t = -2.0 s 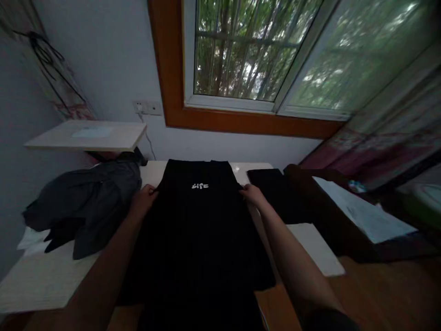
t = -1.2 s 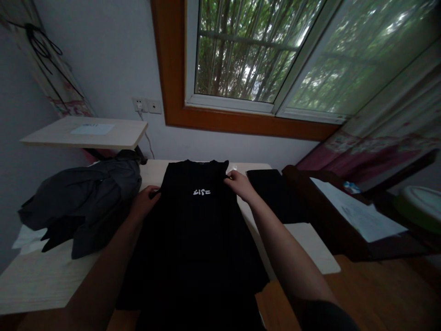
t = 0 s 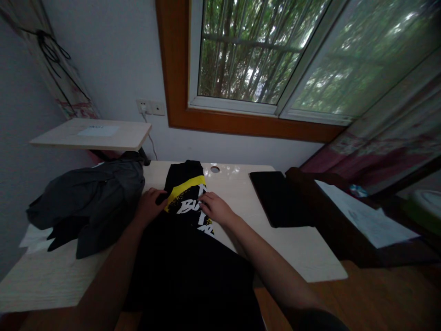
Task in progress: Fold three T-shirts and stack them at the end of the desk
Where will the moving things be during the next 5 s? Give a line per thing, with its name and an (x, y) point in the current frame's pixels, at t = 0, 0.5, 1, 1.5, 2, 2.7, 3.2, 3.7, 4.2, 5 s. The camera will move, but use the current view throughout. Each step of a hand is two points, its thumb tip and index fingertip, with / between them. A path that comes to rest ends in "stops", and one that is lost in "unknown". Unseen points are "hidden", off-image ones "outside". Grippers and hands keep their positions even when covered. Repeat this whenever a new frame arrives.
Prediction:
black sleeveless T-shirt with yellow and white print: (188, 235) (187, 233) (189, 232) (192, 237) (201, 250) (201, 250) (201, 250) (197, 249) stops
left hand: (167, 200)/(167, 193) (167, 200)/(164, 197) (168, 201)/(167, 197) (173, 205)/(174, 202) (184, 222)/(182, 219) (185, 224)/(180, 220) (181, 223)/(177, 224) (174, 218)/(172, 216) (172, 218)/(173, 216) (173, 217)/(177, 212)
right hand: (202, 205)/(197, 201) (193, 182)/(190, 171) (201, 203)/(204, 190) (213, 228)/(207, 221) (226, 230)/(221, 220) (211, 182)/(206, 180) (199, 178)/(195, 176) (190, 176)/(187, 170) (190, 177)/(189, 169) (214, 175)/(211, 169)

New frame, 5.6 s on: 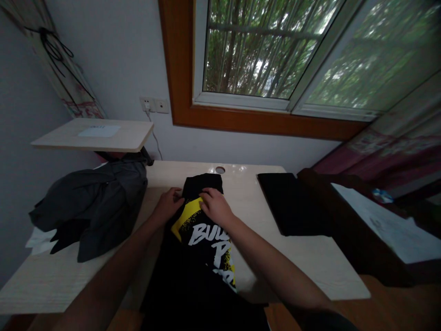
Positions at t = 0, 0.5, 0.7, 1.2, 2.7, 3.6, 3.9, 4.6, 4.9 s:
black sleeveless T-shirt with yellow and white print: (197, 255) (198, 256) (198, 257) (198, 256) (202, 225) (205, 230) (206, 226) (215, 214) (215, 217)
left hand: (183, 198)/(182, 191) (187, 184)/(187, 177) (187, 181)/(189, 177) (188, 187)/(187, 177) (193, 181)/(193, 175) (185, 192)/(189, 188) (187, 191)/(191, 187) (191, 183)/(193, 176) (188, 199)/(192, 191)
right hand: (201, 202)/(199, 196) (190, 229)/(187, 211) (189, 242)/(183, 222) (197, 236)/(190, 225) (228, 182)/(228, 177) (229, 212)/(226, 214) (231, 208)/(228, 210) (233, 191)/(231, 190) (245, 216)/(244, 213)

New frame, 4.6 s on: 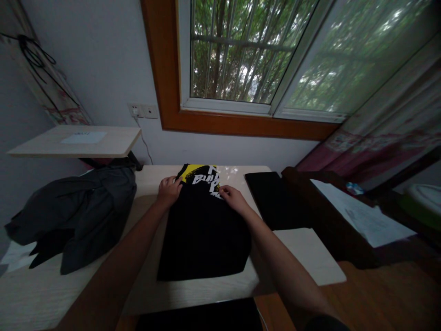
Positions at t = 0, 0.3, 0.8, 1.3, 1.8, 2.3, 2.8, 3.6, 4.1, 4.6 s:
black sleeveless T-shirt with yellow and white print: (205, 215) (204, 218) (204, 221) (199, 221) (198, 221) (197, 220) (197, 222) (196, 222) (195, 219) (195, 218)
left hand: (181, 185)/(182, 179) (178, 201)/(182, 194) (173, 243)/(177, 243) (174, 253)/(182, 240) (173, 251)/(186, 248) (167, 252)/(178, 241) (174, 254)/(170, 256) (166, 267)/(166, 271) (178, 201)/(178, 193) unknown
right hand: (221, 191)/(219, 191) (232, 214)/(232, 211) (239, 239)/(240, 237) (193, 276)/(188, 273) (203, 282)/(202, 264) (223, 279)/(219, 270) (236, 280)/(231, 278) (237, 287)/(227, 285) (217, 251)/(215, 250) (215, 253)/(214, 250)

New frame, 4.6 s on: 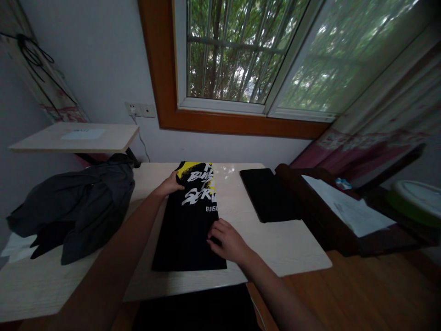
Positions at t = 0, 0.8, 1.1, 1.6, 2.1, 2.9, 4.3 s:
black sleeveless T-shirt with yellow and white print: (192, 211) (193, 211) (190, 212) (190, 213) (190, 213) (189, 213) (202, 235)
right hand: (210, 242)/(209, 240) (205, 266)/(203, 244) (205, 268)/(202, 246) (205, 271)/(203, 249) (206, 272)/(204, 252) (216, 232)/(214, 222) (206, 229)/(201, 227)

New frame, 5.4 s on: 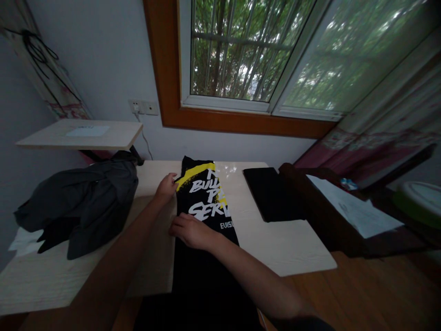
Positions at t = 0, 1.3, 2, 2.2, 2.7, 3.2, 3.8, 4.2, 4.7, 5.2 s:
black sleeveless T-shirt with yellow and white print: (205, 230) (204, 230) (204, 232) (204, 232) (204, 235) (204, 246) (204, 244) (203, 244) (203, 244) (203, 250)
left hand: (177, 184)/(177, 175) (182, 198)/(177, 186) (180, 210)/(179, 212) (178, 211)/(176, 213) (178, 215)/(185, 209) (179, 225)/(185, 226) (190, 198)/(191, 186) (189, 181)/(188, 172) (185, 182)/(184, 171) (177, 210)/(181, 197)
right hand: (175, 235)/(171, 235) (222, 210)/(222, 200) (229, 218)/(226, 211) (229, 219)/(225, 212) (230, 224)/(223, 217) (231, 252)/(226, 252) (199, 210)/(199, 196) (200, 210)/(199, 196) (210, 205)/(208, 195) (224, 217)/(216, 212)

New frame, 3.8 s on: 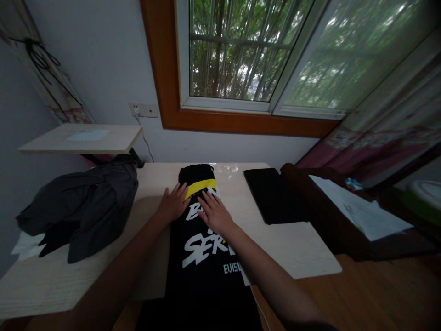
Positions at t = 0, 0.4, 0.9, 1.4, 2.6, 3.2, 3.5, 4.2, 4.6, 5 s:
black sleeveless T-shirt with yellow and white print: (204, 247) (203, 247) (203, 248) (203, 254) (205, 266) (206, 264) (205, 264) (205, 265) (204, 254) (198, 235)
left hand: (189, 200)/(191, 189) (189, 183)/(187, 174) (185, 184)/(183, 173) (177, 213)/(180, 200) (194, 208)/(198, 196) (187, 193)/(189, 183) (178, 190)/(179, 181) (183, 213)/(186, 208) (180, 201)/(182, 197) (176, 188)/(178, 183)
right hand: (199, 212)/(198, 198) (199, 212)/(199, 198) (210, 208)/(207, 197) (224, 219)/(216, 214) (206, 193)/(209, 182) (212, 188)/(213, 179) (217, 193)/(217, 185) (223, 204)/(218, 205) (219, 193)/(213, 192) (212, 182)/(209, 180)

